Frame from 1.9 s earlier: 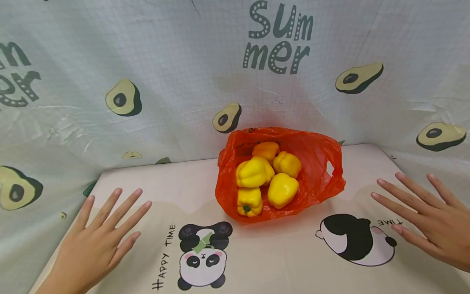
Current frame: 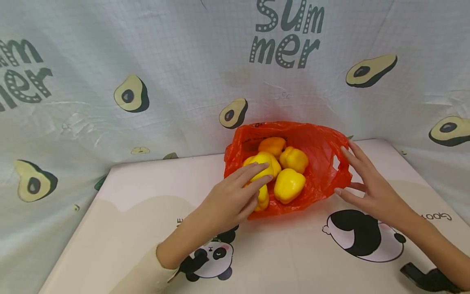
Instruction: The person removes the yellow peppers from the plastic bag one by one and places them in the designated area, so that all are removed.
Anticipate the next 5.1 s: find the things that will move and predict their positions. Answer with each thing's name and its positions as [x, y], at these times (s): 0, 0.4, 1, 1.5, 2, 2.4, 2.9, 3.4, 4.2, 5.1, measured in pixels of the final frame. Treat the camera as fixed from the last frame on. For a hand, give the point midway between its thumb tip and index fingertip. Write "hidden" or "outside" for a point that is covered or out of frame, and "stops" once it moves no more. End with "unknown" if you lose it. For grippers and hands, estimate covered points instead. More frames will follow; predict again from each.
yellow bell pepper: [260, 162] [260, 162] [257, 171] [251, 172] [253, 168] [254, 170] [262, 173] [267, 172] [269, 176] [268, 169]
left hand: [262, 187] [271, 168] [261, 168] [260, 169] [263, 168] [264, 169] [270, 170] [275, 169] [277, 173] [272, 161]
right hand: [335, 172] [319, 169] [306, 167] [301, 168] [302, 173] [309, 175] [320, 170] [310, 171] [325, 173] [327, 180]

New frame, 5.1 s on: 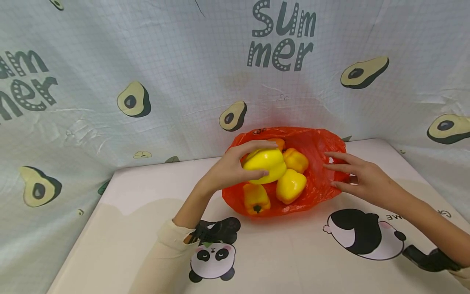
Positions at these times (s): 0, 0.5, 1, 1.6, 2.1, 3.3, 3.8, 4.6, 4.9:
yellow bell pepper: [265, 165] [258, 162] [233, 168] [198, 174] [184, 183] [175, 185] [167, 183] [158, 176] [164, 176]
left hand: [270, 161] [264, 164] [239, 171] [200, 172] [183, 178] [173, 178] [165, 176] [156, 169] [164, 170]

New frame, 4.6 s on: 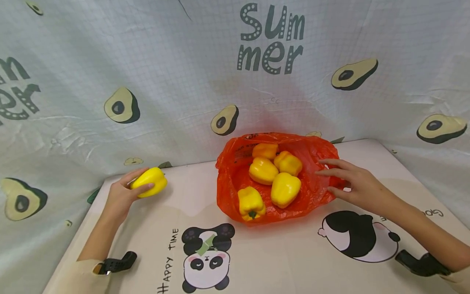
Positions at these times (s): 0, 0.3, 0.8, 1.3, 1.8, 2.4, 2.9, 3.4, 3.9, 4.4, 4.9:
yellow bell pepper: [149, 182] [155, 182] [155, 178] [152, 173] [150, 172] [151, 177] [151, 176] [150, 177] [145, 183] [141, 185] [141, 185]
left hand: [147, 176] [155, 176] [152, 170] [151, 165] [148, 166] [150, 170] [151, 169] [151, 170] [147, 177] [169, 176] [194, 183]

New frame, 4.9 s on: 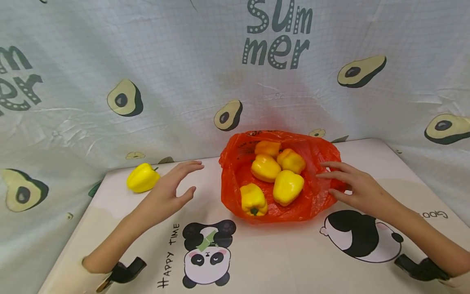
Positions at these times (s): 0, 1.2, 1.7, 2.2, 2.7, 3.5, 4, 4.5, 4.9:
left hand: [196, 178] [251, 190] [263, 189] [265, 189] [253, 190] [273, 186] unknown
right hand: [320, 186] [318, 183] [315, 182] [317, 182] [314, 180] [310, 179] stops

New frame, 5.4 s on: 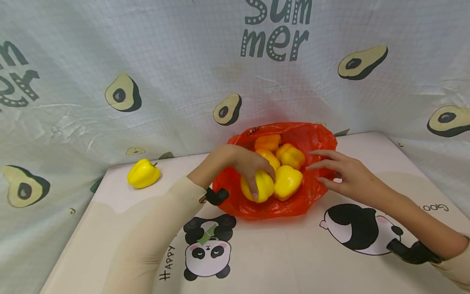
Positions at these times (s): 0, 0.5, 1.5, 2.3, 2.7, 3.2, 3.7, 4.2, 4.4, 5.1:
yellow bell pepper: [258, 185] [262, 178] [236, 213] [184, 190] [178, 186] [178, 187] [178, 186] [176, 184] [172, 182] [168, 178]
left hand: [262, 191] [265, 183] [239, 216] [187, 190] [180, 187] [180, 187] [179, 185] [177, 183] [173, 181] [168, 176]
right hand: [310, 176] [311, 176] [316, 179] [318, 180] stops

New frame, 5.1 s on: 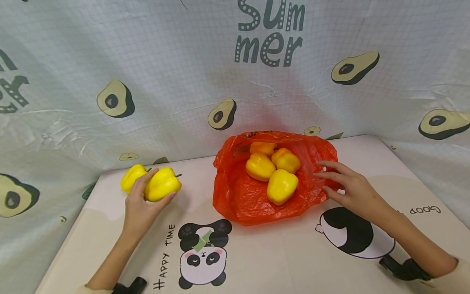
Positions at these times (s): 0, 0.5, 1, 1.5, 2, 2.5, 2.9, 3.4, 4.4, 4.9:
yellow bell pepper: [162, 185] [160, 180] [165, 177] [165, 170] stops
left hand: [163, 182] [161, 177] [166, 175] stops

